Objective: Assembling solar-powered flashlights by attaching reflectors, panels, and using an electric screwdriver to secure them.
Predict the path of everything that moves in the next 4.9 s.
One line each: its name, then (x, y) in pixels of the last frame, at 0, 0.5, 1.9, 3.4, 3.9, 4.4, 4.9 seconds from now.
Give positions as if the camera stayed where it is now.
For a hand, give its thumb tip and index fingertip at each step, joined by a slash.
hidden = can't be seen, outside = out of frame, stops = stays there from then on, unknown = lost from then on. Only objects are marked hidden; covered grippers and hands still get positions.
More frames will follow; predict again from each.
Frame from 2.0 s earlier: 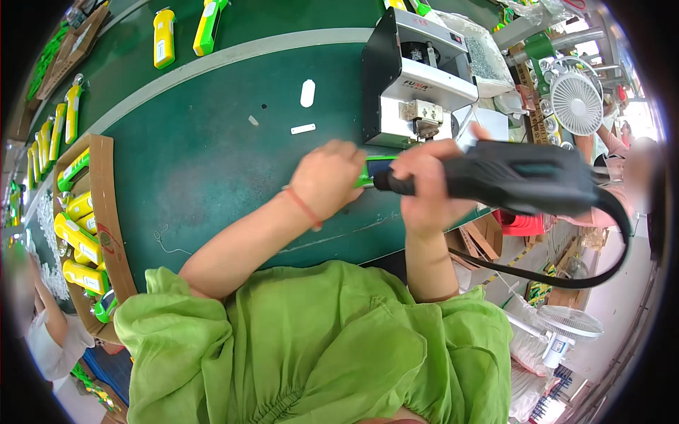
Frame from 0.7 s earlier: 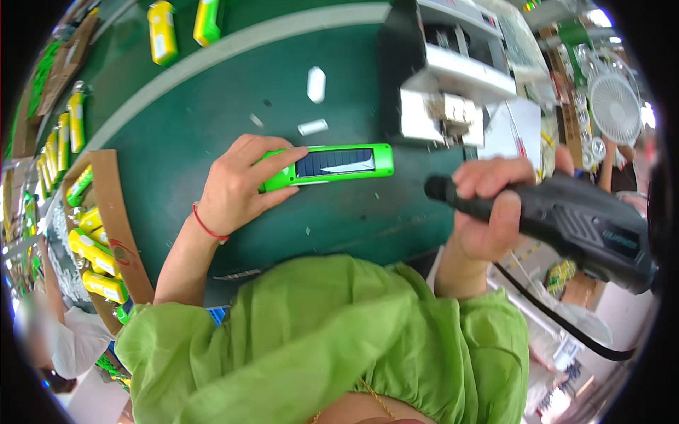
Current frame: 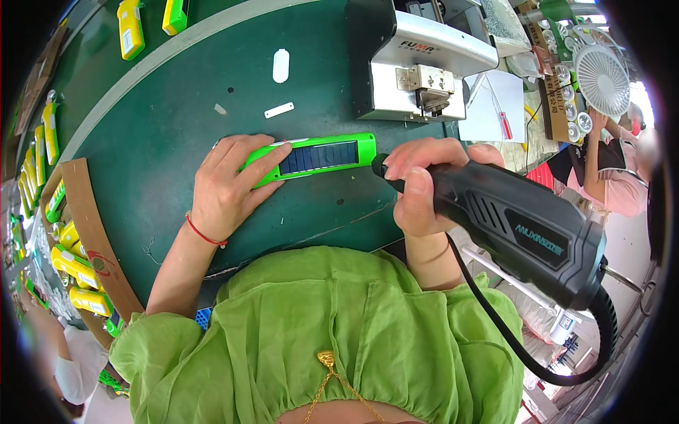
black electric screwdriver: (504, 217) (535, 187) (577, 235) (556, 165) (607, 155) (594, 129) (548, 147)
green and yellow solar flashlight: (310, 158) (318, 154) (310, 161) outside stops
green and yellow solar flashlight: (176, 14) (176, 14) (176, 14) (277, 166) (310, 166) stops
left hand: (274, 181)/(288, 147) (278, 181)/(290, 138) (281, 183)/(285, 140) (303, 173)/(329, 131) (361, 183)/(362, 144) (362, 188)/(362, 150) (364, 182)/(360, 148)
right hand: (414, 172)/(478, 127) (452, 163)/(518, 91) (563, 227)/(602, 136) (483, 144)/(535, 93) (535, 97)/(582, 68) (522, 79)/(565, 47) (476, 113)/(520, 66)

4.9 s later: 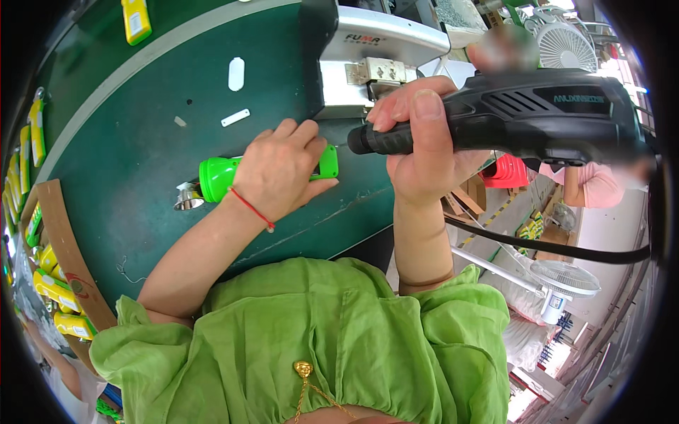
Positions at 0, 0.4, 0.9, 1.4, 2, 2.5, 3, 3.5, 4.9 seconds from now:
black electric screwdriver: (509, 120) (475, 109) (345, 99) (428, 112) (580, 104) (573, 109) (556, 62) (533, 51) (478, 184)
green and yellow solar flashlight: (267, 172) (277, 166) (227, 179) (229, 174) (283, 167) (282, 165) (286, 162) (288, 165) (284, 170)
left hand: (326, 182)/(318, 148) (337, 180)/(325, 147) (313, 181)/(311, 148) (317, 168)/(315, 132) (252, 197)/(257, 152) (251, 193)/(258, 149) (252, 189)/(258, 145) (253, 189)/(259, 148) (237, 203)/(241, 158)
right hand: (426, 93)/(473, 44) (365, 103)/(419, 71) (314, 124)/(371, 73) (353, 125)/(410, 73) (509, 73)/(543, 46) (498, 62)/(538, 37) (475, 28)/(514, 8) (449, 21)/(457, 19) (387, 149)/(442, 114)

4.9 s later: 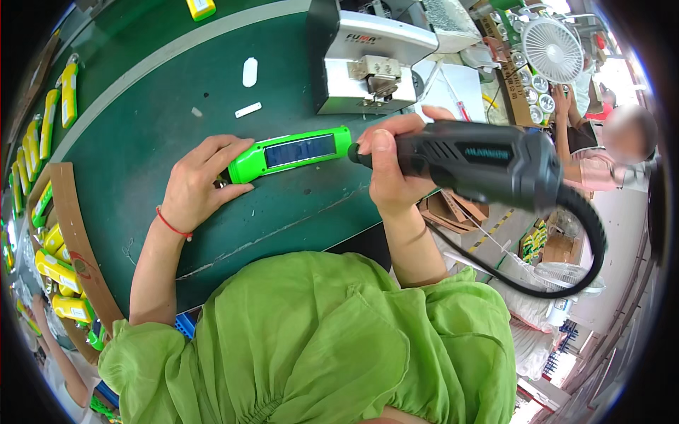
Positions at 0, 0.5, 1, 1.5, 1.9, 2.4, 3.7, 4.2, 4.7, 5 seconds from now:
black electric screwdriver: (467, 161) (519, 72) (499, 83) (487, 89) (500, 130) (502, 138) (447, 73) (534, 142) (498, 38) (515, 110)
green and yellow solar flashlight: (291, 154) (334, 141) (347, 145) (337, 146) (337, 142) (337, 140) (329, 148) (346, 142) (344, 135) (345, 133)
left hand: (246, 189)/(252, 146) (291, 178)/(299, 132) (319, 173)/(312, 134) (327, 167)/(317, 132) (334, 155)/(326, 148) (333, 157)/(325, 150) (322, 173)/(310, 138) (320, 175)/(312, 133) (313, 167)/(307, 125) (315, 168)/(309, 126)
right hand: (383, 132)/(430, 100) (450, 42)/(481, 15) (407, 63)/(413, 73) (402, 80)/(440, 29) (426, 101)/(467, 45) (419, 115)/(469, 53) (352, 75)/(400, 43) (471, 86)/(513, 69) (438, 25)/outside (459, 78)/(495, 46)

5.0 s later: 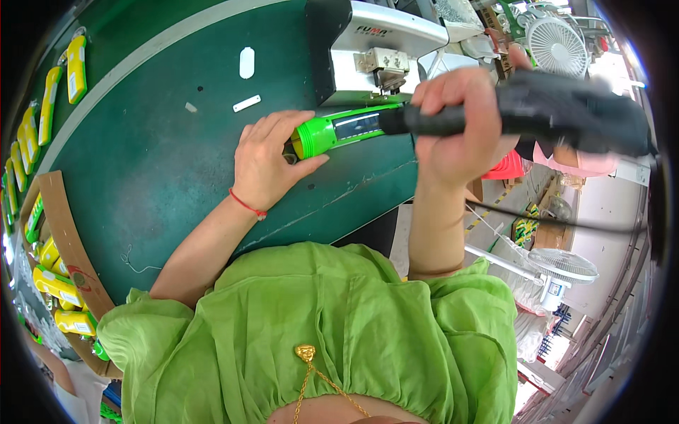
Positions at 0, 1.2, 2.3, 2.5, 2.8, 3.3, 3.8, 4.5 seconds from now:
black electric screwdriver: (525, 114) (524, 154) (522, 144) (494, 121) (490, 138) (557, 70) (476, 23) (492, 98)
green and yellow solar flashlight: (348, 127) (325, 150) outside stops
green and yellow solar flashlight: outside outside outside (236, 166) (286, 159) (307, 145) (313, 149) (319, 151)
left hand: (317, 162)/(311, 119) (290, 181)/(293, 139) (236, 50)/(255, 33) (280, 166)/(300, 145) (327, 154)/(326, 129) (341, 160)/(333, 125) (347, 168)/(342, 132) (358, 171)/(339, 147)
right hand: (476, 82)/(507, 47) (424, 147)/(473, 92) (458, 126)/(498, 92) (425, 123)/(467, 80) (429, 138)/(466, 91) (474, 33)/(492, 28) (432, 14)/outside (391, 92)/(436, 64)

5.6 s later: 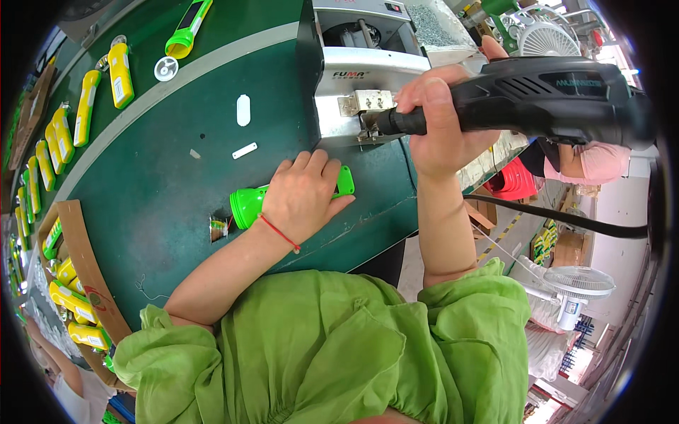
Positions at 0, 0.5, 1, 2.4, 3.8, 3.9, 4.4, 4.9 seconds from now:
black electric screwdriver: (525, 101) (505, 190) (467, 231) (518, 120) (448, 98) (443, 112) (451, 121) (470, 142)
green and yellow solar flashlight: (292, 195) (290, 193) (291, 196) (352, 175) (338, 183) stops
left hand: (345, 202)/(335, 170) (340, 197)/(334, 166) (341, 202)/(331, 177) (316, 203)/(310, 166) (319, 211)/(310, 175) stops
right hand: (432, 83)/(489, 38) (422, 167)/(475, 116) (366, 190)/(416, 155) (468, 83)/(497, 49) (334, 128)/(382, 67) (330, 151)/(366, 70) (331, 152)/(393, 63) (393, 138)/(441, 84)

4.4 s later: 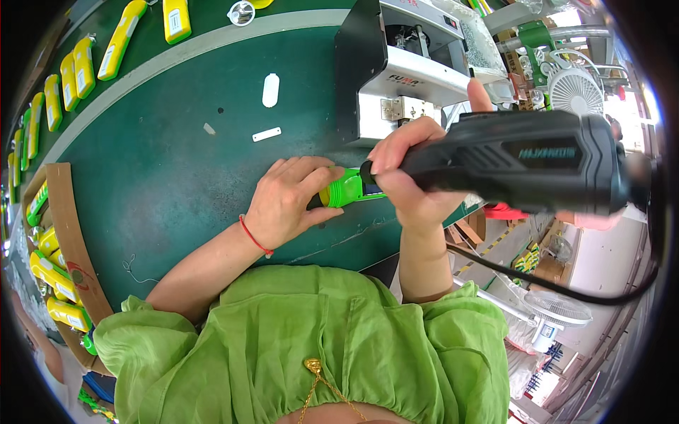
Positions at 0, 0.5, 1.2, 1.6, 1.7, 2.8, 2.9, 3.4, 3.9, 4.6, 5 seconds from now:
black electric screwdriver: (509, 161) (517, 182) (533, 121) (505, 243) (498, 238) (545, 262) (531, 256) (513, 231) (497, 213) (485, 212) (501, 229)
green and yellow solar flashlight: (359, 187) (363, 187) (365, 174) (360, 174) (358, 173) (230, 159) (221, 154) (237, 147) (232, 11) outside outside
green and yellow solar flashlight: (176, 18) (176, 18) (176, 18) (176, 18) (176, 18) (176, 18) (176, 18) (176, 18) (176, 18) outside (156, 1)
left hand: (335, 209)/(339, 177) (333, 209)/(336, 176) (323, 201)/(336, 165) (322, 197)/(340, 162) (325, 199)/(341, 164) (215, 212)/(206, 172) (210, 213)/(194, 166) (214, 201)/(205, 160) (236, 42)/(208, 33) (221, 8)/outside (192, 28)/(165, 22)
right hand: (388, 162)/(462, 85) (453, 162)/(499, 118) (486, 112)/(511, 71) (424, 210)/(490, 150) (406, 205)/(483, 149) (506, 260)/(547, 193) (486, 255)/(528, 192) (448, 225)/(495, 162) (431, 203)/(478, 156) (425, 202)/(473, 158) (445, 217)/(489, 168)

